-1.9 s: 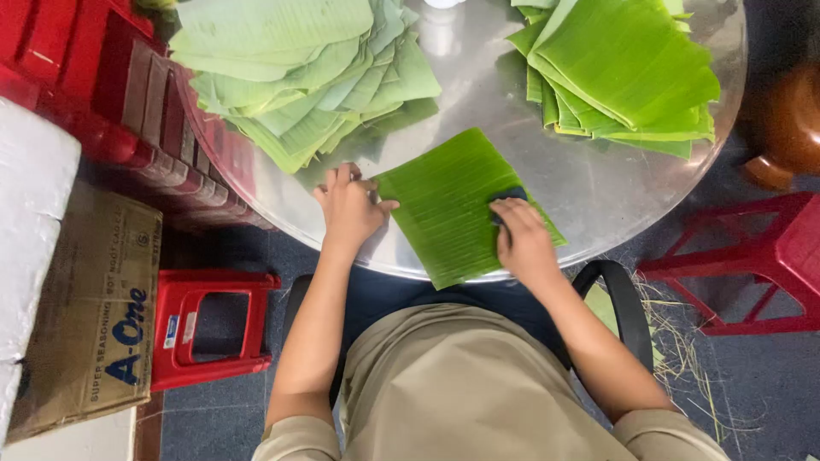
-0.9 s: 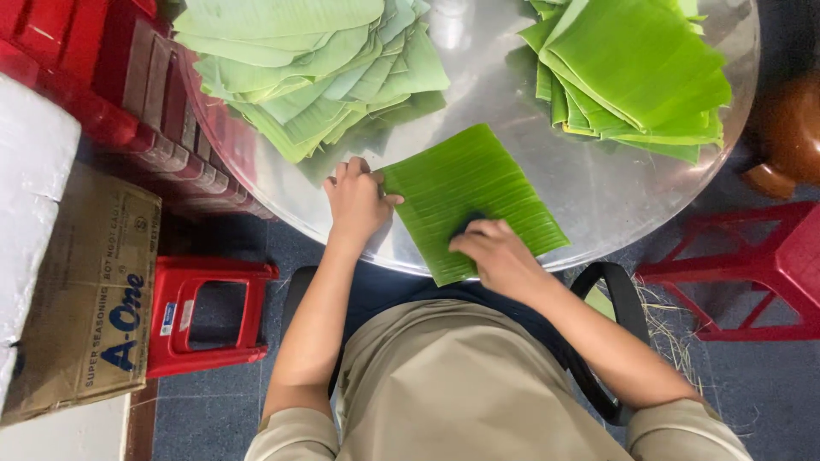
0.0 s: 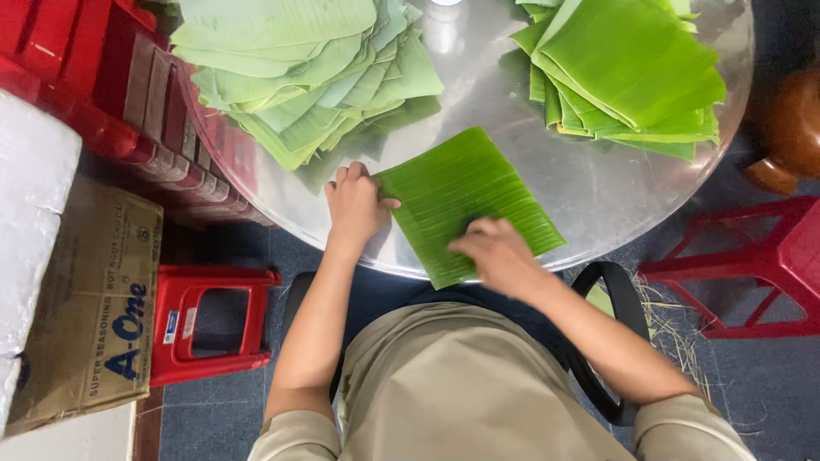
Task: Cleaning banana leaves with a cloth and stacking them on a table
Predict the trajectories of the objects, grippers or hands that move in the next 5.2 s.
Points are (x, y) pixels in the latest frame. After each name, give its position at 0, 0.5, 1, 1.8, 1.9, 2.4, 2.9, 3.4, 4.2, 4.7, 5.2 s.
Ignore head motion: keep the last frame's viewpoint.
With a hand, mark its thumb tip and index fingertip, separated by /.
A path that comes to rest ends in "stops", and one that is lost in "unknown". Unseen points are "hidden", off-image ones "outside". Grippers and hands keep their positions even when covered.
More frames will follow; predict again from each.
squarish green banana leaf: (465, 205) (464, 205) (467, 206) (466, 208) (469, 209) (572, 176) (648, 67) (632, 66) stops
oblong banana leaf with pale underside: (274, 20) (274, 20) (274, 20) (274, 20) (274, 20) (274, 20) (274, 20) (271, 9) (492, 188) (492, 184) (485, 165)
dark blue cloth: (479, 227) (495, 225) (565, 191) (549, 221) (589, 236) (652, 228) (648, 226) (628, 231) (617, 226) (451, 178) (484, 187)
left hand: (394, 208)/(380, 191) (395, 208)/(380, 191) (394, 206)/(382, 185) (395, 206)/(386, 169) (395, 208)/(386, 172) (506, 153)/(556, 114) (579, 76)/(569, 59) (373, 35)/(340, 6) (458, 275)/(463, 268) (445, 235)/(418, 165) (451, 237)/(405, 158)
right hand: (476, 251)/(452, 250) (457, 248)/(433, 233) (526, 187)/(508, 164) (530, 235)/(510, 228) (601, 217)/(597, 200) (678, 214)/(695, 193) (666, 216)/(676, 199) (643, 215)/(649, 198) (635, 214)/(643, 197) (463, 190)/(445, 173) (430, 185)/(413, 168)

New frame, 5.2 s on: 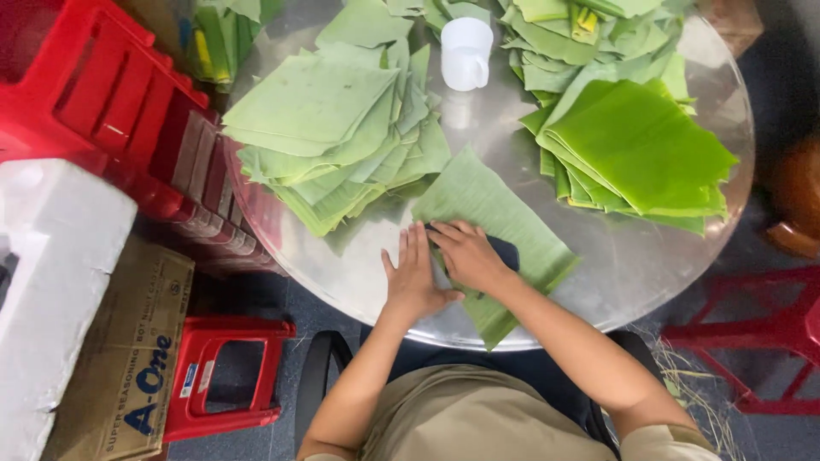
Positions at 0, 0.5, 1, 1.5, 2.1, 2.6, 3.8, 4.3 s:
oblong banana leaf with pale underside: (495, 236) (495, 253) (495, 253) (495, 253) (477, 239) (480, 241) (478, 232) (472, 240)
dark blue cloth: (495, 252) (457, 256) (473, 245) (429, 239) (434, 239) (417, 208) (440, 211) (458, 178)
left hand: (463, 302)/(421, 225) (447, 243)/(433, 217) (462, 252)/(463, 240) (400, 247)/(394, 227) (423, 268)/(389, 206) (429, 269)/(393, 211) (425, 265)/(402, 217) (412, 243)/(402, 217)
right hand: (443, 250)/(427, 233) (455, 212)/(442, 202) (487, 196)/(479, 188) (421, 250)/(421, 216) (416, 238)/(423, 215) (403, 201)/(421, 183) (423, 192)/(423, 186) (449, 160)/(454, 150)

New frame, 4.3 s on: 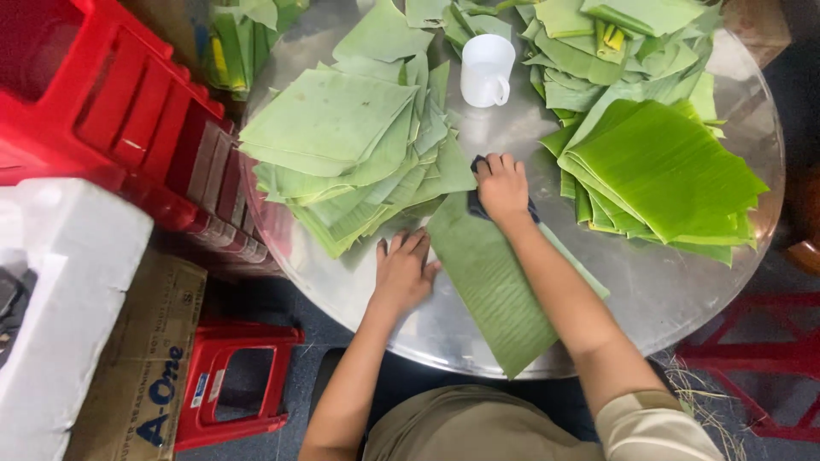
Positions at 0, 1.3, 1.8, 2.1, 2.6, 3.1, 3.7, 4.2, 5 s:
oblong banana leaf with pale underside: (507, 271) (511, 272) (518, 275) (503, 265) (504, 254) (503, 274) (503, 280) stops
dark blue cloth: (484, 196) (516, 382) (502, 245) (530, 204) (527, 188) (521, 205) (475, 224) (522, 224) (552, 238)
left hand: (439, 265)/(428, 237) (452, 280)/(429, 238) (453, 284)/(430, 237) (454, 282)/(430, 236) (454, 282)/(427, 236) (452, 285)/(427, 239) stops
right hand: (476, 177)/(482, 167) (506, 387)/(500, 375) (442, 258)/(437, 239) (480, 194)/(479, 180) (484, 177)/(484, 163) (479, 191)/(480, 174) (456, 210)/(458, 201) (495, 202)/(501, 192) (524, 212)/(529, 204)

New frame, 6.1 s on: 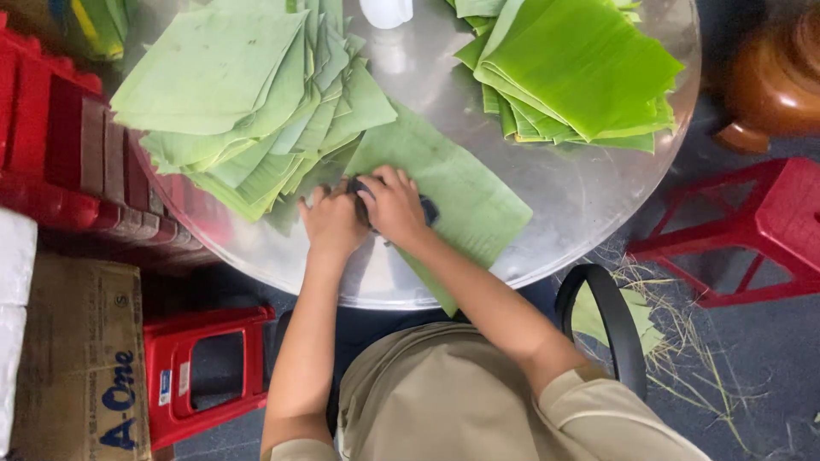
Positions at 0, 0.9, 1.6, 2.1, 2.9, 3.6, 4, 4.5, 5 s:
oblong banana leaf with pale underside: (442, 200) (441, 200) (430, 204) (437, 198) (435, 206) (435, 207) (424, 210) (438, 208) (525, 187)
dark blue cloth: (404, 207) (402, 215) (496, 221) (484, 250) (502, 169) (417, 156) (428, 101) (615, 119) (757, 220)
left hand: (368, 206)/(353, 194) (372, 229)/(357, 195) (454, 296)/(421, 251) (458, 316)/(422, 262) (451, 319)/(419, 259) (445, 316)/(418, 257) (443, 320)/(412, 260) (452, 315)/(451, 313) (380, 162)/(387, 159)
right hand: (360, 194)/(361, 180) (378, 215)/(378, 189) (483, 201)/(486, 184) (431, 269)/(424, 248) (470, 163)/(471, 145) (397, 169)/(393, 155) (400, 113)/(381, 93) (586, 107)/(589, 92) (686, 194)/(697, 174)

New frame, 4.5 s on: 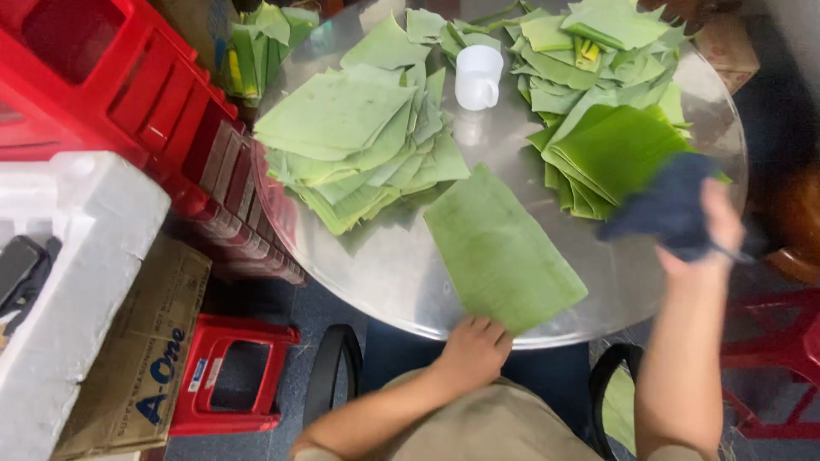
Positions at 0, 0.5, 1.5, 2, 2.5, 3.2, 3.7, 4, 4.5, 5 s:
oblong banana leaf with pale underside: (501, 251) (596, 230) (520, 253) (511, 248) (513, 247) (522, 252) (581, 196) (523, 128) (469, 223) (467, 263)
dark blue cloth: (669, 207) (808, 315) (497, 198) (569, 241) (564, 257) (616, 278) (681, 314) (644, 310) (592, 287) (586, 282)
left hand: (498, 351)/(498, 348) (480, 191)/(488, 190) (416, 271)/(419, 262) (425, 271)/(418, 263) (423, 270)/(415, 259) (426, 259)/(436, 253) (486, 135)/(495, 126) (430, 86)/(409, 104) (521, 298)/(533, 284) (453, 306)/(438, 275)
right hand: (643, 193)/(646, 182) (736, 279)/(747, 264) (462, 205)/(469, 198) (543, 230)/(555, 218) (550, 259)/(554, 247) (604, 278)/(610, 268) (687, 302)/(697, 295) (632, 299)/(636, 287) (534, 330)/(540, 279) (541, 299)/(543, 286)

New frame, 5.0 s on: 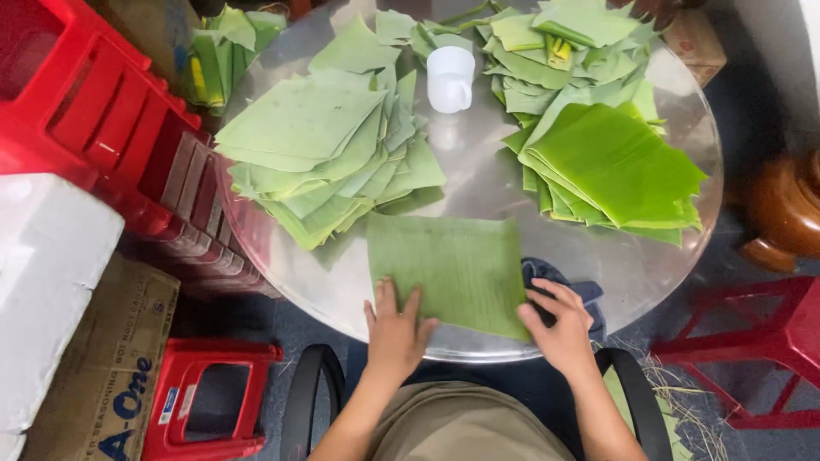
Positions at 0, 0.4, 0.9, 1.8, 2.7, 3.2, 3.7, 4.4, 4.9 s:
oblong banana leaf with pale underside: (446, 274) (457, 281) (457, 292) (459, 291) (457, 290) (457, 291) (455, 272) (620, 155) (613, 165)
left hand: (434, 319)/(417, 288) (452, 359)/(432, 316) (458, 379)/(443, 327) (452, 378)/(445, 332) (450, 376)/(445, 331) (449, 375)/(444, 331) (450, 374)/(443, 326) (440, 382)/(442, 330) (380, 266)/(379, 233)
right hand: (523, 308)/(525, 294) (548, 313)/(554, 313) (552, 319)/(552, 313) (556, 317)/(557, 311) (565, 315)/(560, 310) (566, 314)/(560, 308) (541, 302)/(539, 292) (683, 201)/(687, 212) (698, 238)/(708, 231)

